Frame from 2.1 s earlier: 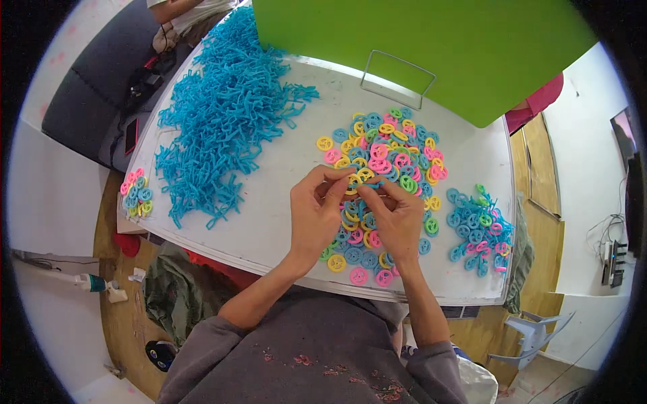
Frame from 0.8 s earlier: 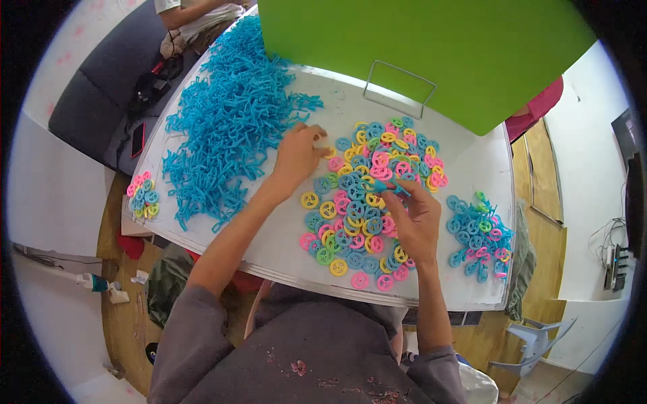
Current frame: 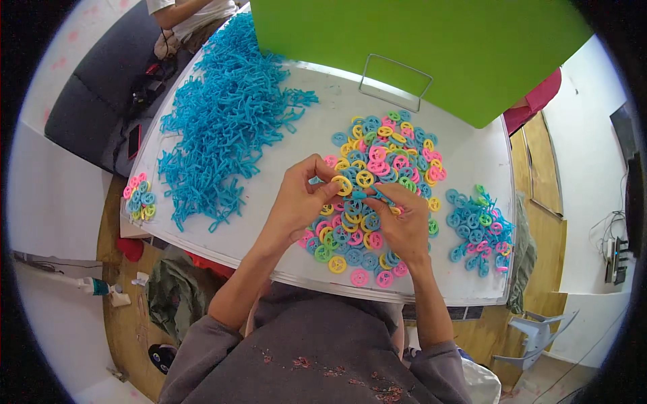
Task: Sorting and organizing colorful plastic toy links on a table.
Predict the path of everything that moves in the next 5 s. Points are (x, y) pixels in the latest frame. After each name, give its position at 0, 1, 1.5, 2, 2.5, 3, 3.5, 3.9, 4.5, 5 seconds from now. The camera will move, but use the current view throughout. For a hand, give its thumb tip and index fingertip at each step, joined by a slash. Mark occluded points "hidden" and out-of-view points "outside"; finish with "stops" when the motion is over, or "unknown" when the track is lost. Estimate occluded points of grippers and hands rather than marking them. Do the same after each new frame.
blue plastic toy frame: (368, 193) (373, 187) (375, 192) (487, 192) (477, 190) stops
yellow plastic wheel: (342, 186) (352, 187) (347, 195) (478, 193) (466, 189) stops
blue plastic toy frame: hidden hidden hidden hidden hidden (398, 249) (448, 236) (469, 237) (446, 223) (428, 215)
yellow plastic wheel: hidden hidden hidden hidden hidden hidden hidden hidden (425, 216) (410, 210)
left hand: (341, 182)/(335, 180) (341, 187)/(343, 182) (347, 200)/(347, 188) (260, 147)/(254, 134) (224, 132)/(226, 124) (394, 243)/(402, 237) (434, 233)/(449, 222) (429, 199)/(430, 193) (429, 214)/(431, 207) (408, 207)/(413, 201)
right hand: (371, 203)/(369, 190) (371, 194)/(367, 190) (376, 198)/(377, 187) (499, 193)/(501, 194) (505, 191)/(504, 190) (408, 249)/(411, 229) (449, 239)/(449, 231) (477, 233)/(470, 230) (435, 226)/(440, 217) (417, 220)/(426, 201)

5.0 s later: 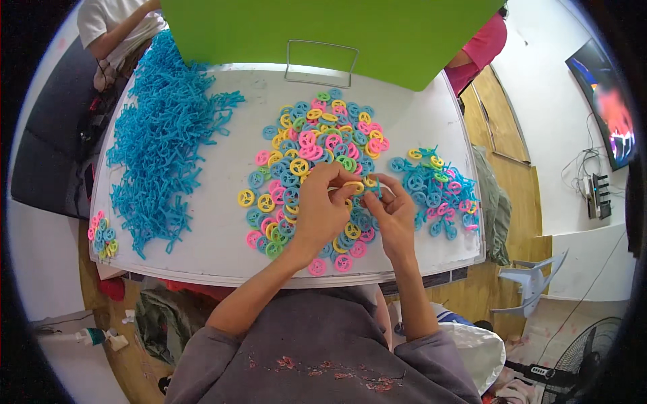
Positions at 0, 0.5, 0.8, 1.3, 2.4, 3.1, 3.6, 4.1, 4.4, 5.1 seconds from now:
blue plastic toy frame: (375, 189) (368, 191) (369, 188) (369, 193) (332, 195) (325, 203) (331, 192) (337, 188) (341, 194) (436, 167)
yellow plastic wheel: (246, 198) (246, 198) (246, 198) (246, 198) (253, 188) (299, 197) (309, 196) (318, 191) (316, 194) (422, 172)
left hand: (351, 186)/(355, 178) (345, 184)/(348, 177) (345, 183)/(346, 178) (341, 183)/(343, 176) (253, 193)/(249, 183) (299, 197)/(297, 191) (300, 195)/(302, 189) (308, 193)/(308, 188) (310, 196)/(309, 183) (233, 165)/(229, 147)
right hand: (364, 197)/(370, 176) (364, 191)/(366, 184) (363, 188)/(363, 185) (362, 190)/(365, 182) (336, 203)/(333, 188) (329, 209)/(327, 198) (329, 200)/(330, 193) (333, 195)/(331, 190) (337, 197)/(340, 191) (445, 163)/(441, 160)

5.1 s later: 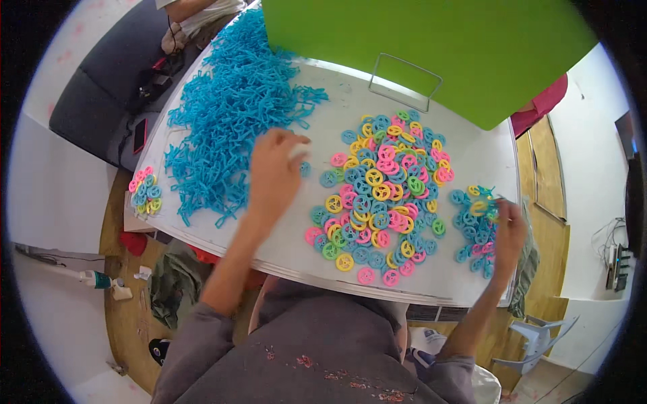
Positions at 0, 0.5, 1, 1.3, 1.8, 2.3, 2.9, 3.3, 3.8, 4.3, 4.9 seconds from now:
blue plastic toy frame: hidden hidden (350, 158) (376, 210) (381, 209) (369, 214) (377, 213) (386, 204) (385, 204) (387, 202) (386, 215)
light blue plastic wheel: (303, 169) (303, 169) (303, 169) (303, 169) (301, 173) (346, 199) (355, 203) (364, 201) (363, 200) (367, 201) (360, 211)
left hand: (308, 158)/(309, 140) (306, 129)/(311, 113) (354, 164)/(353, 159) (372, 204)/(378, 207) (298, 172)/(301, 163) (349, 201)/(346, 199) (351, 201)/(352, 198) (359, 197)/(364, 190) (356, 198)/(359, 190) (354, 198)/(364, 191) (357, 214)/(366, 195)
right hand: (499, 204)/(496, 200) (503, 204)/(509, 204) (400, 208)/(410, 182) (381, 223)/(385, 199) (377, 214)/(385, 201) (367, 224)/(376, 207) (375, 217)/(380, 209) (376, 206)/(377, 204) (375, 207)/(378, 201) (380, 201)/(381, 202) (383, 217)/(387, 206)

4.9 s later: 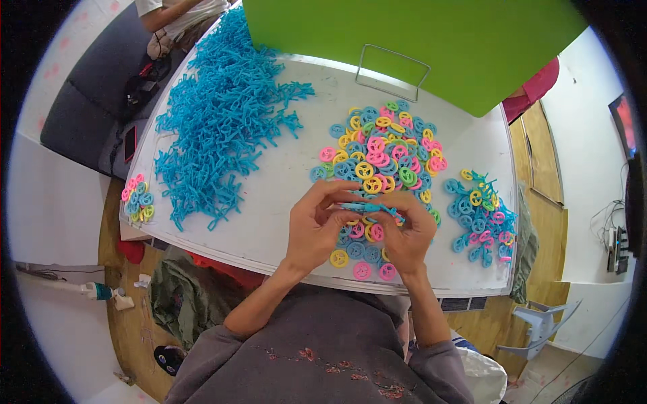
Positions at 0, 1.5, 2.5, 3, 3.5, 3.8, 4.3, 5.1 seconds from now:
blue plastic toy frame: (378, 209) (393, 195) (385, 203) (379, 206) (381, 205) (383, 200) (380, 197) (376, 203)
light blue plastic wheel: (351, 206) hidden hidden hidden hidden hidden hidden (370, 220)
light blue plastic wheel: (318, 174) (317, 179) (360, 200) (359, 194) (362, 200) (365, 198) (365, 195) (365, 192)
left hand: (348, 209)/(356, 189) (311, 182)/(309, 170) (357, 196)/(363, 183) (359, 193)/(366, 181) (354, 199)/(360, 186) (357, 200)/(366, 189) (359, 195)/(361, 188) (358, 197)/(361, 182)
right hand: (376, 211)/(379, 199) (390, 199)/(389, 186) (379, 205)/(383, 190) (384, 205)/(383, 196) (374, 208)/(376, 200) (376, 204)/(378, 196) (378, 200)/(381, 190) (380, 189)/(374, 194)

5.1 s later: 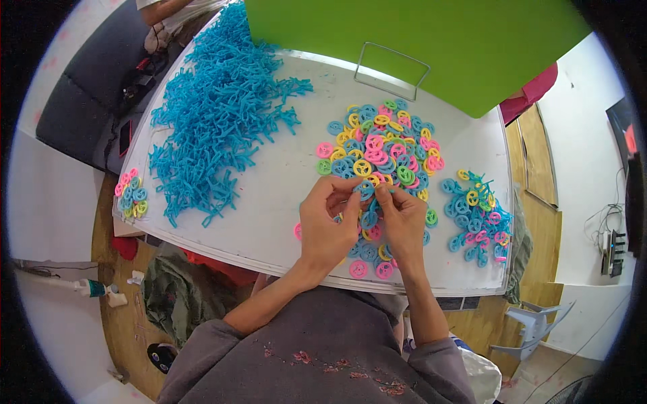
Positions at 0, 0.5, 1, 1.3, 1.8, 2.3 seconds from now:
right hand: (378, 187)/(372, 192) (374, 187)/(368, 189) (366, 194)/(367, 188) (366, 194)/(369, 191) (379, 200)/(377, 185) (385, 213)/(393, 183)

